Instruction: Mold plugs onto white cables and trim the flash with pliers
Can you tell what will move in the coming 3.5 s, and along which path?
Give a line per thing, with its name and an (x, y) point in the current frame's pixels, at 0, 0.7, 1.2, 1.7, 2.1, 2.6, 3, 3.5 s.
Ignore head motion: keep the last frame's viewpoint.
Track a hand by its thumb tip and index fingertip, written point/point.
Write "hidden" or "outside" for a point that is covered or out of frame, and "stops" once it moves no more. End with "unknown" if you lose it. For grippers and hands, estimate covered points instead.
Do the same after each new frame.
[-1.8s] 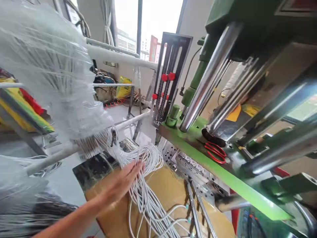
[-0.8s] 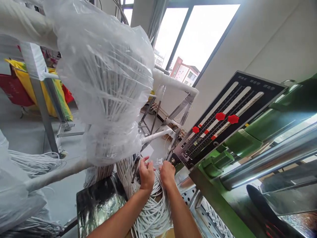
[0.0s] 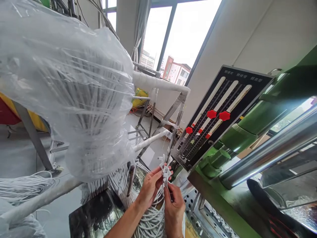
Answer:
bundle of white cables: (158, 202) (154, 205) (150, 211) (150, 213) (148, 216) (147, 217) (148, 216) (152, 214)
left hand: (166, 172)/(167, 166) (159, 174)/(162, 171) (155, 174)/(157, 175) (155, 172)/(157, 170) (154, 170)/(155, 170) (155, 169)/(155, 174) (155, 169)/(155, 180) (153, 165)/(158, 168)
right hand: (166, 188)/(165, 184) (163, 189)/(160, 189) (159, 198)/(157, 191) (160, 197)/(156, 199) (159, 201)/(154, 202) (157, 207)/(152, 204) (159, 203)/(154, 203) (162, 190)/(161, 189)

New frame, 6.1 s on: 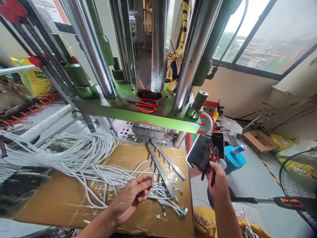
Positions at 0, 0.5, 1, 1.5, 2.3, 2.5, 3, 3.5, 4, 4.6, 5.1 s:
white cable with teal connector: (141, 187) (140, 201) (131, 203) (131, 202) (128, 205) (127, 206) (125, 205) (117, 209) (119, 207) (124, 197) (124, 196)
black and orange pliers: (211, 165) (159, 218) (155, 223) (155, 226) (152, 226) (151, 225) (150, 224) (143, 217) (144, 219) (147, 221) (145, 226)
left hand: (153, 181)/(154, 179) (154, 199)/(158, 202) (147, 204)/(149, 207) (146, 203)/(145, 211) (143, 206)/(142, 210) (143, 205)/(144, 210) (140, 202)/(142, 204) (129, 194)/(128, 190) (132, 198)/(128, 196) (135, 200)/(136, 206) (130, 203)/(138, 202)
right hand: (209, 159)/(205, 155) (161, 230)/(163, 200) (157, 225)/(158, 202) (151, 230)/(149, 214) (149, 234)/(143, 213) (150, 234)/(146, 208) (146, 232)/(142, 212) (144, 223)/(145, 196) (147, 229)/(146, 196) (145, 232)/(142, 206) (145, 236)/(139, 213)

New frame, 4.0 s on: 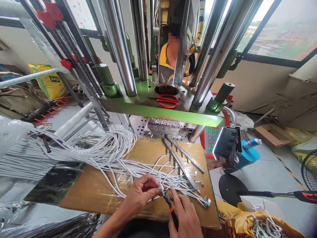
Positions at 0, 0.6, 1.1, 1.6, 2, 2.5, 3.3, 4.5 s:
white cable with teal connector: (152, 196) (153, 188) (153, 187) (154, 185) (154, 186) (155, 187) (155, 186) (162, 192)
black and orange pliers: (171, 208) (173, 211) (173, 215) (173, 215) (174, 211) (174, 210) (173, 210) (201, 215)
left hand: (162, 189)/(157, 187) (164, 191)/(164, 196) (159, 193)/(167, 192) (158, 193)/(166, 192) (164, 187)/(165, 190) (165, 191)/(167, 193) (159, 175)/(160, 180) (168, 182)/(170, 185)
right hand: (175, 217)/(171, 187) (173, 219)/(167, 197) (174, 224)/(165, 203) (175, 230)/(165, 202) (174, 218)/(171, 192) (175, 218)/(171, 192) (169, 216)/(163, 200) (187, 212)/(188, 199)

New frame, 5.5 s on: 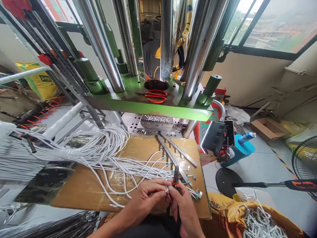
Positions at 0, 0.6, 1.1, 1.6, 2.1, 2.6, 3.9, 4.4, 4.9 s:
white cable with teal connector: (156, 192) (156, 188) (159, 187) (156, 186) (156, 188) (155, 193) (154, 188) (138, 199) (159, 184)
black and orange pliers: (175, 186) (177, 203) (180, 192) (178, 196) (176, 198) (177, 183) hidden hidden hidden
left hand: (166, 191)/(170, 197) (166, 187)/(171, 190) (167, 184)/(166, 189) (165, 180)/(164, 186) (164, 182)/(165, 187) (165, 183)/(166, 191) (166, 191)/(174, 183) (127, 203)/(125, 212) (142, 183)/(140, 188)
right hand: (170, 187)/(168, 183) (178, 204)/(172, 190) (172, 188)/(172, 184) (175, 195)/(172, 181) (172, 198)/(169, 186) (170, 185)/(169, 180) unknown

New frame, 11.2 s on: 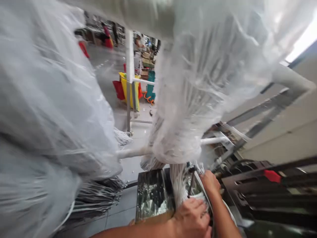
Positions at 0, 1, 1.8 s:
bundle of white cables: (198, 195) (209, 212) (208, 210)
left hand: (217, 236)/(215, 226) (204, 193)/(205, 185) (205, 199)/(203, 190)
right hand: (198, 170)/(202, 172) (205, 225)/(211, 205) (204, 223)/(210, 206)

